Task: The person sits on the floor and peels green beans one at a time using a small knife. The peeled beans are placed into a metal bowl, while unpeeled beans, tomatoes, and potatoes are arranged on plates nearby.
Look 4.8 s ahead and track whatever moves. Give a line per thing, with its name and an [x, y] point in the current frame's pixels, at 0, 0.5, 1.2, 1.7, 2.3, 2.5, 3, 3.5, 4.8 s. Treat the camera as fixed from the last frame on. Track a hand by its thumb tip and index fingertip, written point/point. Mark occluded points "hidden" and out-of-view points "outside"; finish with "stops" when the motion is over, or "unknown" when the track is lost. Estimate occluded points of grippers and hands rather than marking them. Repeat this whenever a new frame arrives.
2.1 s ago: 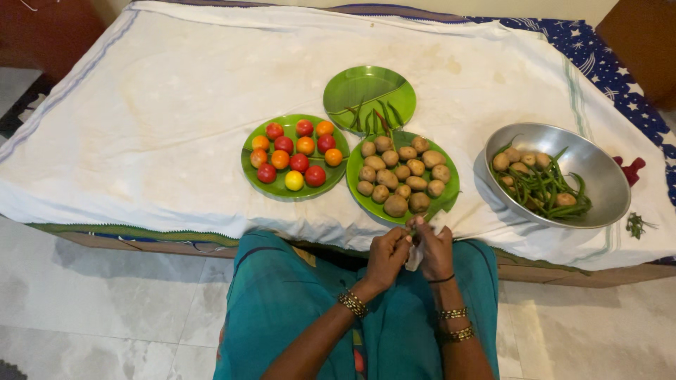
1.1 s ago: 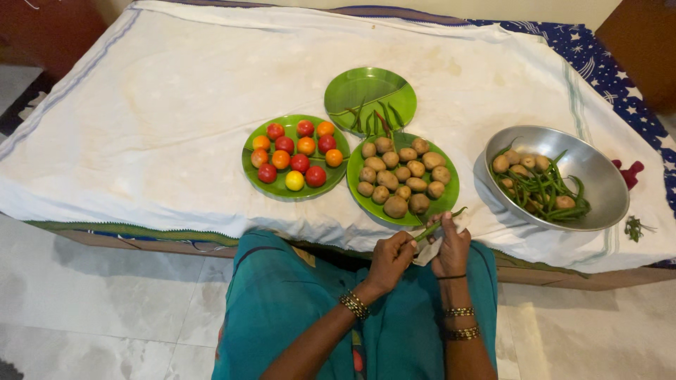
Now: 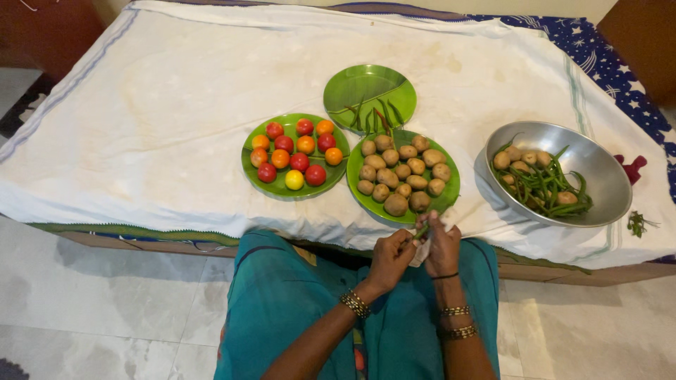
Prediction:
white tissue: [423, 248] [431, 221] [433, 220] [435, 220] [432, 220] [420, 248] [437, 220] [432, 247] [438, 237]
green chili: [421, 230] [409, 229] [411, 230] [413, 230] [411, 230] [420, 228] [418, 227] [360, 157] [357, 104]
left hand: [417, 241]/[413, 246] [413, 240]/[409, 244] [414, 242]/[410, 247] [416, 243]/[408, 248] [414, 243]/[409, 248] [413, 241]/[406, 246] [412, 238]/[410, 243] [355, 172]/[353, 180] [349, 118]/[348, 119]
right hand: [434, 212]/[425, 217] [417, 215]/[410, 220] [420, 215]/[414, 219] [419, 217]/[413, 221] [419, 215]/[411, 221] [434, 211]/[421, 218] [429, 213]/[417, 220] [443, 210]/[432, 218] [446, 203]/[438, 211]

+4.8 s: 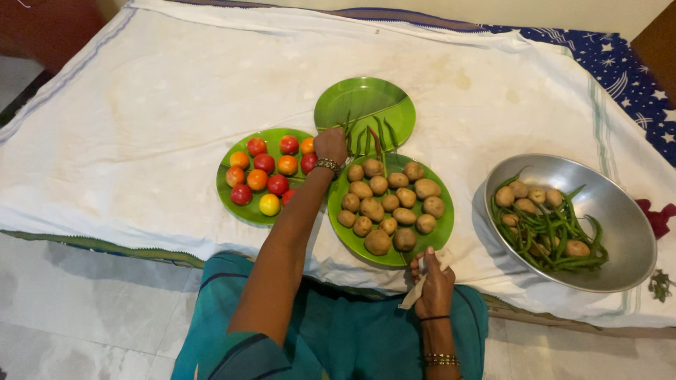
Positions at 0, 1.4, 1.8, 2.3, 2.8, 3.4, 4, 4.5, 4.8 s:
white tissue: [417, 287] [415, 291] [416, 287] [412, 288] [411, 290] [412, 289] [427, 284] [361, 286] [353, 285]
green chili: [346, 123] [338, 129] [340, 133] stops
green chili: hidden hidden hidden hidden hidden [530, 205] [452, 256] [354, 276] [344, 288]
left hand: [338, 138]/[338, 138] [331, 137]/[330, 139] [329, 141]/[330, 142] [515, 203]/[533, 195] [499, 223]/[495, 226] [526, 199]/[519, 198] [426, 257]/[420, 273] [333, 305]/[331, 290] [322, 301]/[329, 288]
right hand: [430, 249]/[421, 256] [428, 250]/[420, 258] [429, 248]/[420, 257] [418, 254]/[419, 258] [428, 256]/[423, 250] [430, 250]/[425, 257] [452, 275]/[426, 264] [352, 282]/[346, 284] [342, 291]/[341, 290]

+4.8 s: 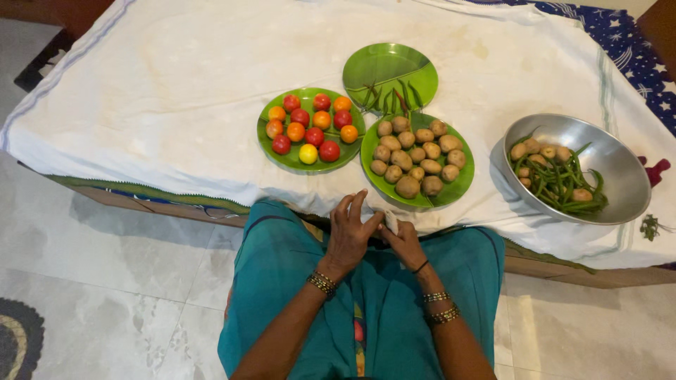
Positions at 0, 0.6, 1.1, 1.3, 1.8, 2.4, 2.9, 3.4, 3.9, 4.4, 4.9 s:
white tissue: [390, 222] [410, 214] [415, 206] [416, 215] [413, 213] [394, 206] [399, 206] [413, 204] [405, 205] [394, 206] [398, 205]
green chili: [381, 224] [366, 195] [397, 223] [403, 222] [398, 217] [388, 202] [386, 214] [399, 225] [392, 222] [384, 204] [388, 207]
left hand: [371, 224]/[380, 210] [365, 212]/[362, 214] [392, 232]/[390, 226] [394, 234]/[388, 237] [390, 229]/[385, 233] [385, 227]/[380, 228] [387, 232]/[383, 234] [396, 238]/[390, 242] [392, 233]/[388, 236] [383, 230]/[380, 232] [388, 232]/[385, 233]
right hand: [380, 226]/[378, 227] [419, 201]/[406, 199] [407, 202]/[397, 212] [422, 199]/[410, 209] [428, 199]/[408, 196] [389, 207]/[373, 211] [392, 206]/[379, 214] [408, 201]/[398, 209] [399, 203]/[387, 213] [385, 208]/[377, 218] [392, 205]/[382, 217]

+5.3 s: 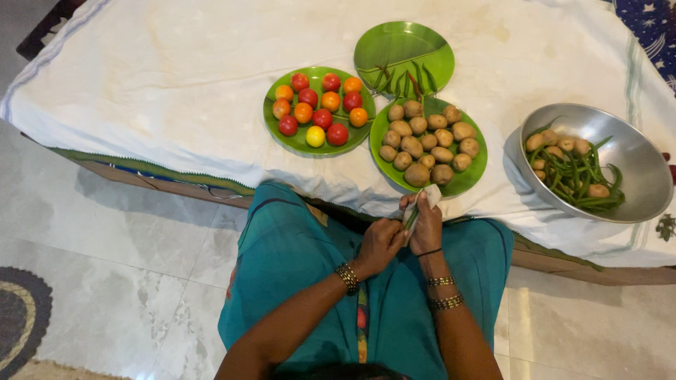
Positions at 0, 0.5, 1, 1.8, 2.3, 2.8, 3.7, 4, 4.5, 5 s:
white tissue: [425, 202] [408, 197] [402, 199] [407, 197] [400, 199] [415, 198] [403, 199] [421, 197] [417, 197] [403, 199]
green chili: [412, 217] [397, 199] [393, 194] [398, 197] [388, 192] [401, 212] [392, 195] [408, 220] [403, 218] [393, 193]
left hand: [405, 232]/[399, 233] [394, 224]/[390, 225] [391, 222]/[387, 223] [397, 228]/[394, 230] [391, 224]/[388, 225] [400, 231]/[397, 230] [392, 224]/[389, 227] [404, 232]/[399, 235] [402, 232]/[400, 233] [394, 227]/[392, 228]
right hand: [425, 191]/[412, 200] [400, 196]/[386, 207] [392, 200]/[380, 213] [399, 197]/[387, 209] [389, 201]/[379, 213] [406, 197]/[394, 209] [391, 203]/[382, 216] [413, 194]/[401, 205] [408, 196]/[396, 207] [392, 202]/[384, 214]

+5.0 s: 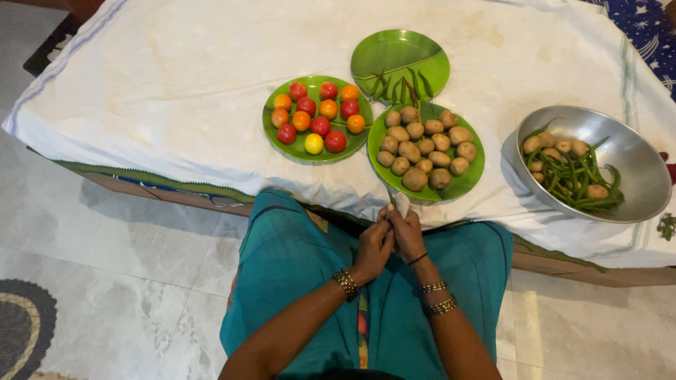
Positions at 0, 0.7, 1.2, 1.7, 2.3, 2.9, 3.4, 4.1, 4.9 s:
white tissue: [401, 203] [407, 202] [397, 207] [413, 202] [415, 201] [417, 202] [421, 201] [418, 201] [401, 205]
green chili: [391, 197] [399, 200] [385, 198] [401, 214] [399, 220] [402, 223] [406, 226] [402, 223] [391, 199]
left hand: [393, 230]/[391, 231] [397, 235]/[391, 236] [389, 231]/[384, 231] [397, 235]/[392, 233] [396, 232]/[392, 233] [400, 237]/[394, 236] [403, 240]/[396, 242] [398, 236]/[392, 236] [395, 235]/[388, 234]
right hand: [391, 206]/[383, 218] [395, 204]/[387, 215] [385, 209]/[378, 217] [402, 202]/[392, 214] [404, 201]/[394, 211] [407, 200]/[397, 213] [412, 199]/[401, 211] [410, 200]/[399, 211] [390, 206]/[383, 219]

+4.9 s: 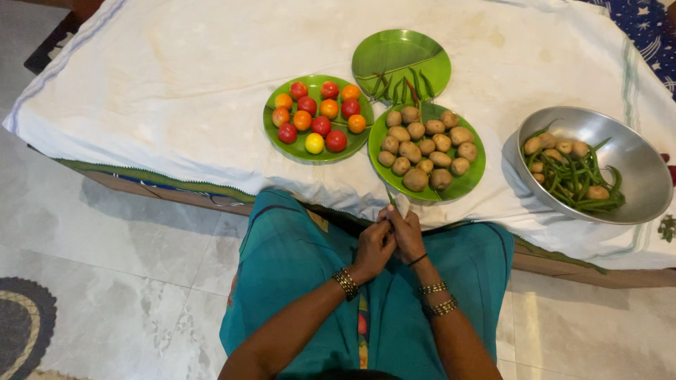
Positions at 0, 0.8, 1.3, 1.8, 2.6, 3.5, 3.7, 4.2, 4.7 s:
white tissue: [402, 205] [413, 201] [402, 212] [394, 205] [381, 209] [402, 214] [409, 215] [428, 219] [440, 218]
green chili: [392, 199] [400, 220] [397, 207] [385, 194] [373, 192] [400, 229] [406, 237] [417, 237] [423, 239]
left hand: [396, 235]/[389, 234] [399, 235]/[392, 234] [394, 228]/[392, 228] [388, 227]/[384, 226] [384, 225]/[383, 215] [401, 242]/[393, 241] [404, 245]/[394, 244] [409, 252]/[401, 251] [411, 253]/[401, 253]
right hand: [391, 206]/[384, 219] [403, 202]/[391, 215] [421, 199]/[387, 202] [390, 206]/[377, 206] [380, 211]/[372, 205] [408, 201]/[400, 212] [417, 199]/[409, 210] [439, 194]/[430, 202] [455, 194]/[444, 204]

